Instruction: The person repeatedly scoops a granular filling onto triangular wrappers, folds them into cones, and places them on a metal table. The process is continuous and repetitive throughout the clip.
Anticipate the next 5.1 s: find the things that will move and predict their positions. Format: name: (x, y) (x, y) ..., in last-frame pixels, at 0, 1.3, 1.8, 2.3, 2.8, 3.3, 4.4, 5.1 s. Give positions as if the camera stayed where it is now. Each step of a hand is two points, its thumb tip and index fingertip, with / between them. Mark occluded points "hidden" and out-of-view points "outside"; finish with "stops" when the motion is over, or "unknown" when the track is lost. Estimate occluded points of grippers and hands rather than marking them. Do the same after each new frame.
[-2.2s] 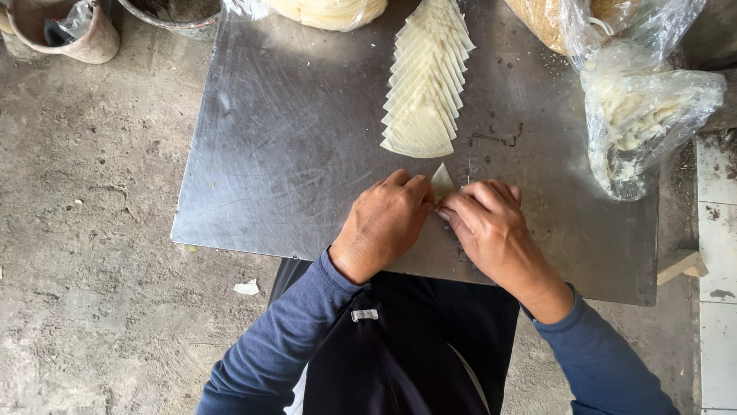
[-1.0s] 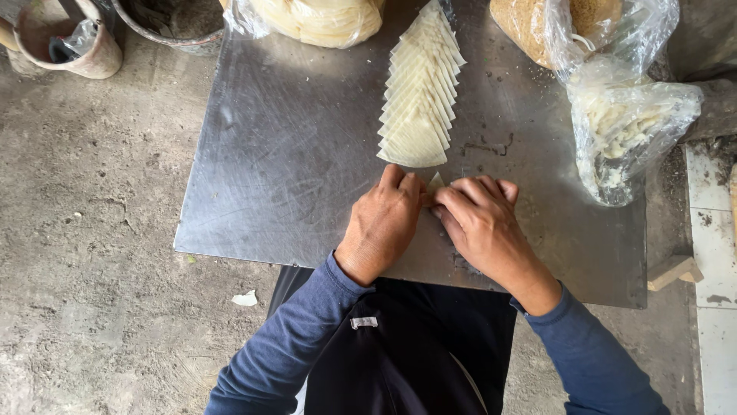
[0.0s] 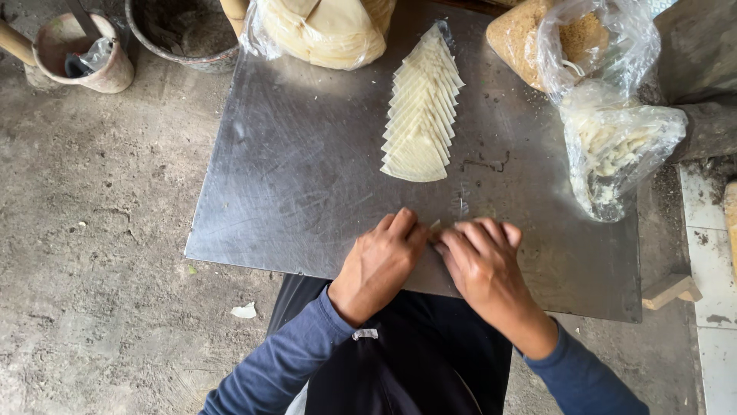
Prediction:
triangular pastry wrapper: (434, 232) (459, 260) hidden hidden hidden hidden hidden hidden
triangular pastry wrapper: (416, 160) (416, 160) (412, 161) (421, 159) (435, 142) (451, 212) (436, 225) (434, 231)
left hand: (409, 247)/(420, 231) (393, 202)/(394, 183) (382, 174)/(372, 169) (400, 158)/(392, 154) (404, 162)/(399, 152) (417, 212)/(415, 200) (413, 228)/(412, 208) (411, 231)/(404, 214)
right hand: (440, 248)/(439, 233) (472, 278)/(473, 254) (431, 277)/(432, 271) (436, 307)/(437, 282) (454, 126)/(453, 123) (442, 240)/(441, 226) (568, 63)/(566, 61) (582, 73)/(573, 76)

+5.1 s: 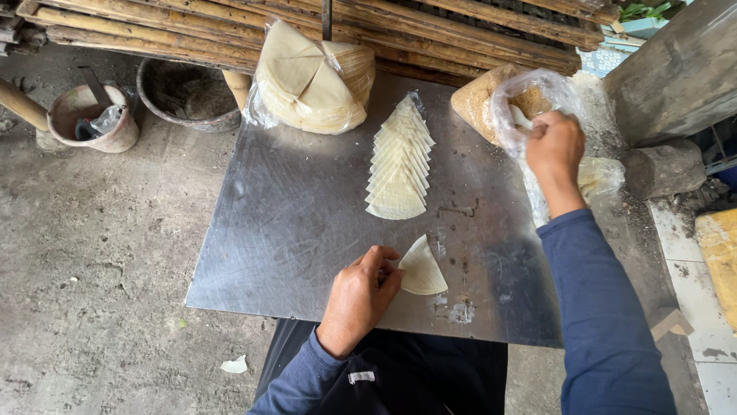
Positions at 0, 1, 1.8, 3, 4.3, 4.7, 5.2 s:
triangular pastry wrapper: (420, 271) (420, 271) (418, 271) (419, 269) (418, 256) (420, 254) (425, 250)
white plastic spoon: (523, 120) (447, 267) (434, 277) (520, 125) stops
left hand: (400, 272)/(393, 257) (397, 274)/(391, 263) (395, 274)/(392, 264) (395, 275)/(395, 269) (404, 287)/(412, 270) (410, 284)/(414, 269) (414, 270)/(416, 259)
right hand: (540, 126)/(533, 128) (485, 272)/(478, 268) (471, 298)/(465, 293) (447, 302)/(444, 285) (427, 299)/(422, 282) (425, 294)/(425, 275) (435, 271)/(431, 262)

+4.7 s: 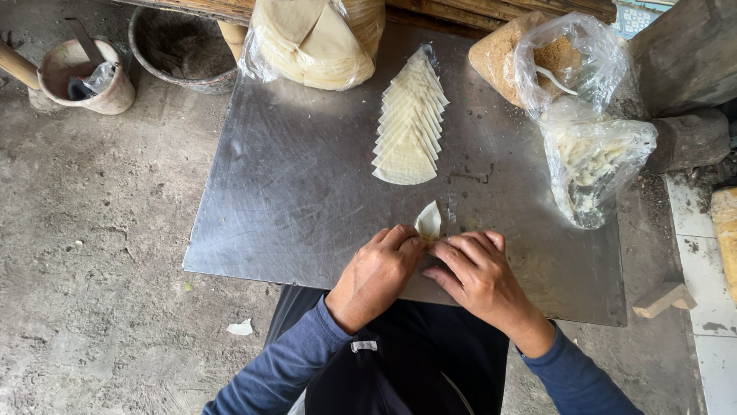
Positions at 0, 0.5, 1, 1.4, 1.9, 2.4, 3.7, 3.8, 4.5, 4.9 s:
triangular pastry wrapper: (428, 225) (433, 221) (436, 220) (435, 218) (435, 213) (436, 211) (434, 209) (434, 209) (445, 202) (434, 350)
left hand: (416, 256)/(421, 241) (421, 242)/(424, 230) (426, 231)/(421, 225) (425, 237)/(422, 229) (425, 227)/(421, 218) (422, 222)/(420, 213) (410, 221)/(425, 200) (412, 222)/(428, 203) (434, 205)/(428, 191) (399, 177)/(392, 165)
right hand: (432, 267)/(433, 248) (443, 243)/(440, 234) (435, 254)/(434, 242) (439, 241)/(439, 229) (433, 237)/(433, 224) (437, 228)/(436, 217) (443, 222)/(441, 209) (442, 223)/(440, 205) (441, 209)/(442, 194) (437, 348)/(431, 332)

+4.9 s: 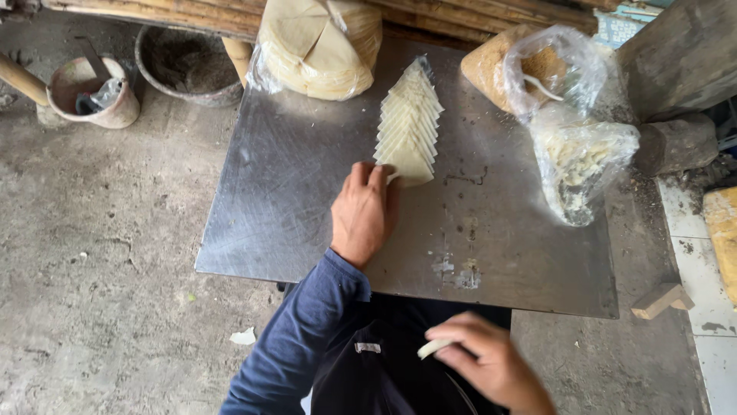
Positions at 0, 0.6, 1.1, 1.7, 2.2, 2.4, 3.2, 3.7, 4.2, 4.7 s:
triangular pastry wrapper: (409, 167) (405, 169) (399, 153) (415, 184) (417, 211) stops
left hand: (397, 183)/(390, 172) (382, 174)/(373, 173) (390, 167)/(381, 154) (394, 192)/(393, 190) (396, 218)/(391, 208) stops
right hand: (437, 345)/(431, 330) (415, 364)/(402, 347) (400, 192)/(401, 165) (419, 204)/(414, 189) (474, 178)/(476, 160) (543, 115)/(555, 93) (531, 110)/(536, 102) (540, 108)/(547, 100) (551, 97)/(552, 82) (551, 103)/(546, 97)

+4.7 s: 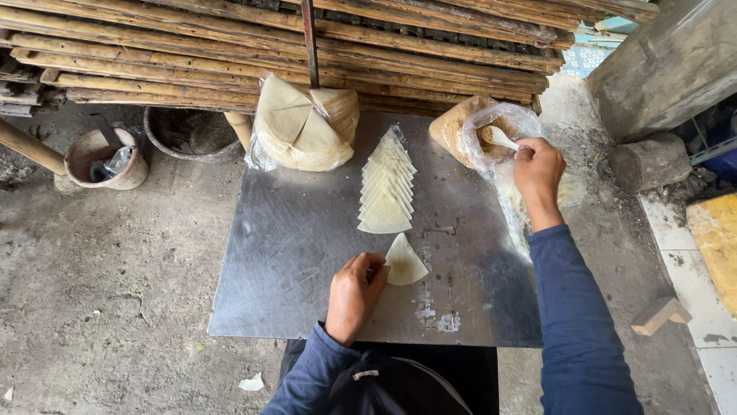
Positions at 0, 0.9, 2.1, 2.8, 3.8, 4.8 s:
white plastic spoon: (506, 141) (422, 261) (521, 148) (487, 140) stops
left hand: (387, 268)/(380, 262) (381, 267)/(377, 258) (383, 271)/(380, 266) (390, 270)/(385, 261) (396, 275)/(392, 267) (397, 275)/(397, 266)
right hand: (524, 148)/(520, 143) (453, 274)/(446, 261) (542, 164)/(538, 155) (428, 280)/(423, 270) (426, 281)/(433, 270) (414, 278)/(413, 268)

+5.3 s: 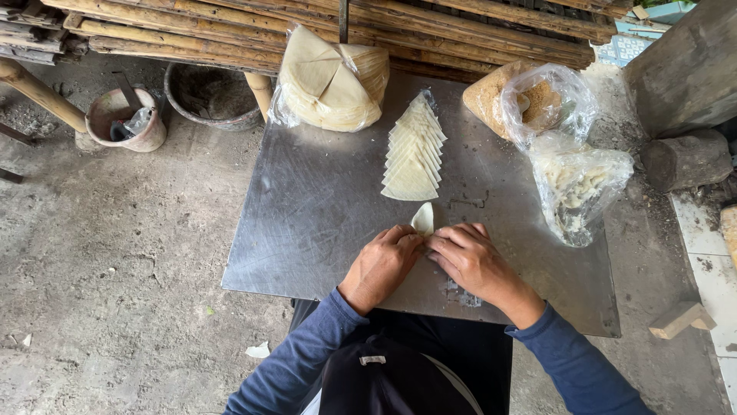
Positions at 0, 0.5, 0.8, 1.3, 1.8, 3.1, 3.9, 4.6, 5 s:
triangular pastry wrapper: (423, 224) (425, 223) (435, 242) (431, 243) (432, 240) (433, 236) (435, 231) (427, 228) (433, 224)
left hand: (419, 251)/(419, 238) (419, 262)/(421, 238) (423, 263)/(425, 253) (423, 254)/(422, 245) (422, 259)/(423, 249) (416, 242)/(417, 236) (423, 238)/(422, 223) (407, 240)/(419, 215) (410, 239)/(420, 218)
right hand: (433, 258)/(429, 241) (436, 248)/(431, 237) (445, 266)/(439, 257) (437, 258)/(436, 248) (434, 262)/(432, 255) (435, 253)/(435, 244) (442, 241)/(441, 228) (428, 243)/(436, 209) (440, 237)/(439, 217)

